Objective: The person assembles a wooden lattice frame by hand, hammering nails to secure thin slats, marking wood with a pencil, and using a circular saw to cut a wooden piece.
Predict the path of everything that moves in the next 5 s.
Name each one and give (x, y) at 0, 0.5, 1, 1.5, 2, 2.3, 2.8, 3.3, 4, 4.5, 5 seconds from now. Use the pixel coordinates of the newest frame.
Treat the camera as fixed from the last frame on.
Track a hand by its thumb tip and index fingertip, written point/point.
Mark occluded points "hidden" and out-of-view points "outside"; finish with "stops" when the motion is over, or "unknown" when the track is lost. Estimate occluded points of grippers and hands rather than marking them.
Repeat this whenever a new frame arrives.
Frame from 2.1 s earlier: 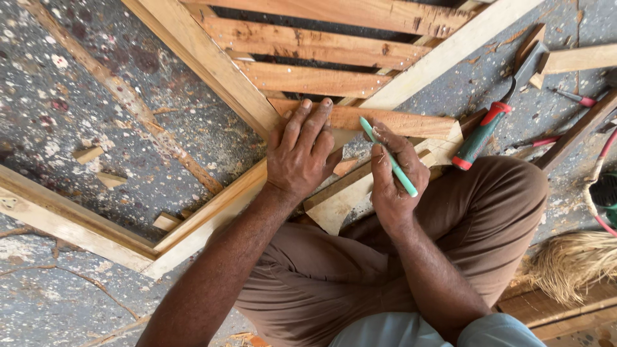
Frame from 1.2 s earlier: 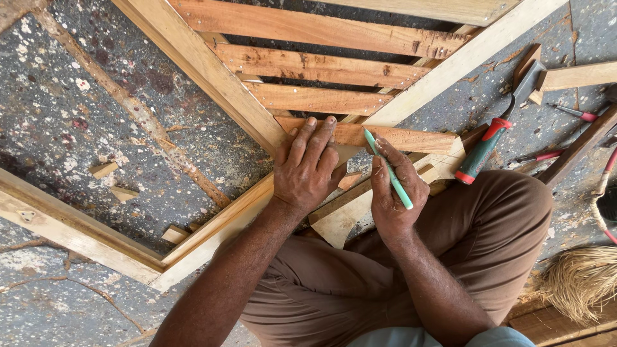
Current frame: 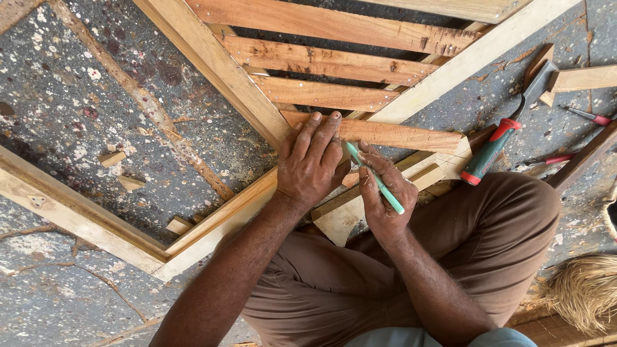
mint green pencil: (375, 178) (378, 179) (413, 145) (440, 165) (431, 191) (428, 182) (443, 178) (409, 155) (390, 168) (386, 169) (388, 174)
reddish wooden slat: (372, 132) (372, 129) (375, 139) (398, 160) (375, 121) (378, 138) (402, 123) stops
small pale angled wood piece: (424, 177) (424, 177) (424, 177) (424, 177) (424, 177) (419, 243) (434, 217) (351, 154) (369, 164) stops
left hand: (349, 149)/(334, 141) (354, 154)/(333, 136) (355, 160)/(336, 136) (341, 189)/(332, 163) (344, 178)/(318, 155) (355, 179)/(311, 155) (385, 176)/(371, 155) (338, 134)/(329, 120) (342, 132)/(333, 123) stops
right hand: (362, 168)/(365, 154) (365, 171)/(364, 161) (397, 157)/(395, 133) (432, 167)/(430, 161) (437, 205)/(420, 190) (437, 196)/(418, 179) (407, 189)/(434, 170) (387, 155)/(393, 149) (368, 173)/(380, 163) (366, 173)/(376, 164) (367, 179)/(377, 169)

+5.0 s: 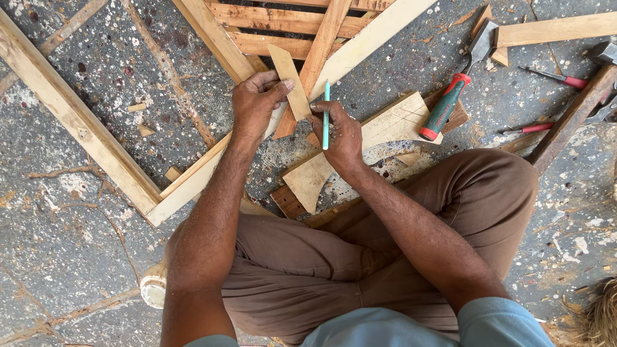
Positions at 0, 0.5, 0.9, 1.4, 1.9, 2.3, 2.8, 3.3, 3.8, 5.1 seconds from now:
mint green pencil: (326, 116) (326, 115) (328, 115) (350, 103) (335, 89) (340, 105) (341, 105) (346, 92) (399, 37) (384, 39)
reddish wooden slat: (319, 53) (319, 53) (319, 53) (319, 53) (319, 53) (319, 53) (319, 53) (319, 53) (315, 49) outside
small pale angled wood piece: (289, 82) (290, 82) (290, 82) (289, 80) (288, 81) (288, 80) (289, 78) (287, 76) (363, 13) (337, 24)
left hand: (290, 84)/(284, 77) (291, 85)/(286, 76) (291, 85)/(286, 75) (289, 82)/(283, 75) (288, 83)/(281, 75) (288, 82)/(281, 74) (288, 80)/(282, 73) (287, 79)/(281, 71) (314, 107)/(283, 84) (331, 51)/(322, 30)
right hand: (310, 120)/(315, 109) (309, 120)/(315, 109) (309, 120)/(315, 109) (329, 100)/(328, 87) (314, 95)/(314, 81) (323, 108)/(318, 98) (328, 110)/(320, 98) (322, 101)/(321, 91) (359, 69)/(367, 50) (346, 74)/(359, 62)

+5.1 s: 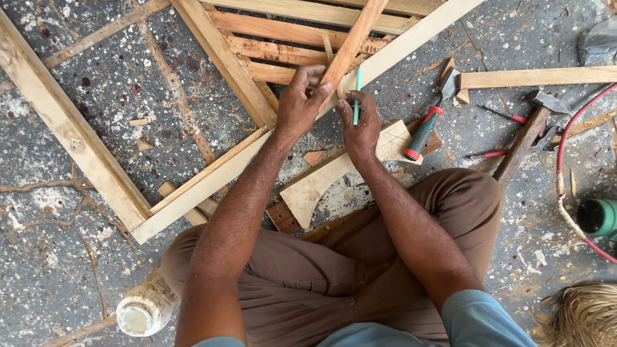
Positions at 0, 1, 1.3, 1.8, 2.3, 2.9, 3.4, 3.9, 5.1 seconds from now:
mint green pencil: (357, 95) (380, 106) (330, 139) stops
reddish wooden slat: (351, 46) (358, 38) (362, 34) (360, 41) (359, 50) (365, 54) (367, 50) (363, 60) (354, 72)
green circular saw: (598, 218) (598, 218) (598, 218) (598, 218) outside outside (380, 139) (340, 122) (337, 126)
left hand: (330, 85)/(322, 70) (331, 81)/(327, 89) (333, 79)/(331, 85) (332, 84)/(331, 90) (331, 89)/(329, 94) (338, 89)/(337, 94) (339, 88)/(340, 100) (344, 86)/(343, 83) (340, 85)/(342, 88)
right hand: (340, 104)/(349, 96) (354, 116)/(364, 106) (385, 200)/(392, 174) outside outside outside (464, 140)/(471, 116) (408, 130)/(419, 100) (411, 134)/(413, 109)

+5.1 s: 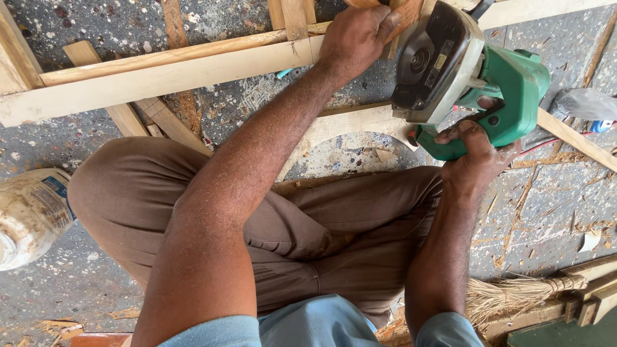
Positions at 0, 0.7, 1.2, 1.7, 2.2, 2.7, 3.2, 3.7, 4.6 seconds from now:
reddish wooden slat: (408, 14) (411, 10) (413, 10) (416, 7) (419, 2) outside outside outside (418, 0)
green circular saw: (467, 83) (470, 75) (469, 71) (469, 66) (469, 60) (472, 55) (477, 49) (479, 44) (478, 31)
left hand: (397, 21)/(387, 24) (398, 18)/(388, 22) (399, 16)/(388, 24) (399, 15)/(387, 25) (401, 13)/(390, 20) stops
right hand: (468, 127)/(484, 103) (467, 122)/(486, 93) (469, 120)/(489, 89) (467, 116)/(486, 92) (468, 110)/(487, 90) (470, 106)/(489, 91) (475, 98)/(495, 83) (479, 93)/(498, 80) (479, 76)/(496, 59)

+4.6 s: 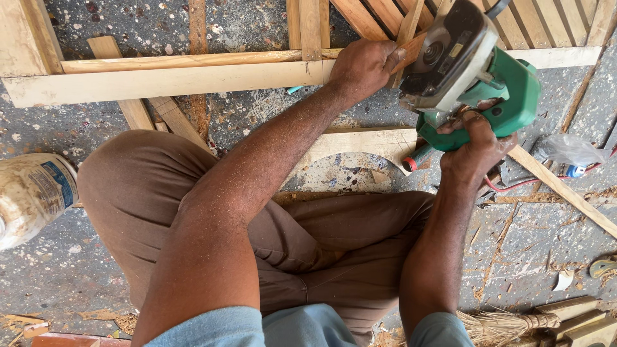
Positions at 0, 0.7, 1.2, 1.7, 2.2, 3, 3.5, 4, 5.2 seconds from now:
reddish wooden slat: (415, 46) (443, 30) (446, 29) (446, 29) (446, 29) (446, 29) (473, 24) (481, 49) (481, 49)
short reddish cut wood piece: hidden hidden (429, 69) (371, 84) (355, 77) (359, 49) (356, 50) (351, 56) (357, 59)
small pale angled wood piece: (407, 37) (407, 37) (407, 37) (407, 37) (407, 37) (406, 47) (485, 60) (480, 53) (468, 55)
green circular saw: (468, 77) (590, 212) (508, 300) (487, 302) (491, 305) (476, 295) stops
left hand: (404, 53)/(394, 57) (411, 44)/(395, 58) (413, 94)/(402, 82) (358, 104)/(374, 71) (340, 91)/(361, 66) (342, 54)/(363, 38) (340, 43)/(356, 39) (334, 50)/(341, 47) (343, 79)/(349, 44)
right hand: (469, 115)/(483, 102) (577, 256)/(573, 254) (505, 333)/(499, 330) (482, 333)/(479, 333) (491, 329)/(488, 318) (387, 86)/(420, 49) (436, 43)/(444, 25) (424, 48)/(430, 34) (462, 75)/(476, 55)

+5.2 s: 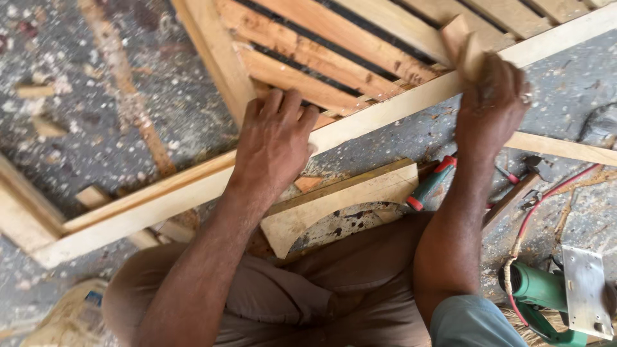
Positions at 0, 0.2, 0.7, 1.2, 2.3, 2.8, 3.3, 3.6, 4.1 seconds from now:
reddish wooden slat: (456, 39) (456, 39) (456, 39) (456, 39) (456, 39) (456, 39) (456, 39) (456, 39) (455, 106)
short reddish cut wood piece: (323, 120) (323, 123) (317, 124) (279, 113) (322, 123) stops
small pale angled wood piece: (472, 60) (513, 76) (365, 111) (372, 166) (387, 118) (365, 112) (362, 121) (368, 157) (368, 157)
left hand: (314, 148)/(309, 109) (301, 129)/(310, 113) (298, 125)/(306, 109) (315, 153)/(315, 118) (304, 127)/(309, 110) stops
right hand: (475, 78)/(487, 52) (481, 90)/(514, 60) (371, 113)/(375, 90) (369, 169)/(367, 139) (390, 118)/(401, 101) (368, 120)/(386, 105) (351, 133)/(370, 96) (447, 99)/(465, 80) (482, 105)/(479, 71)

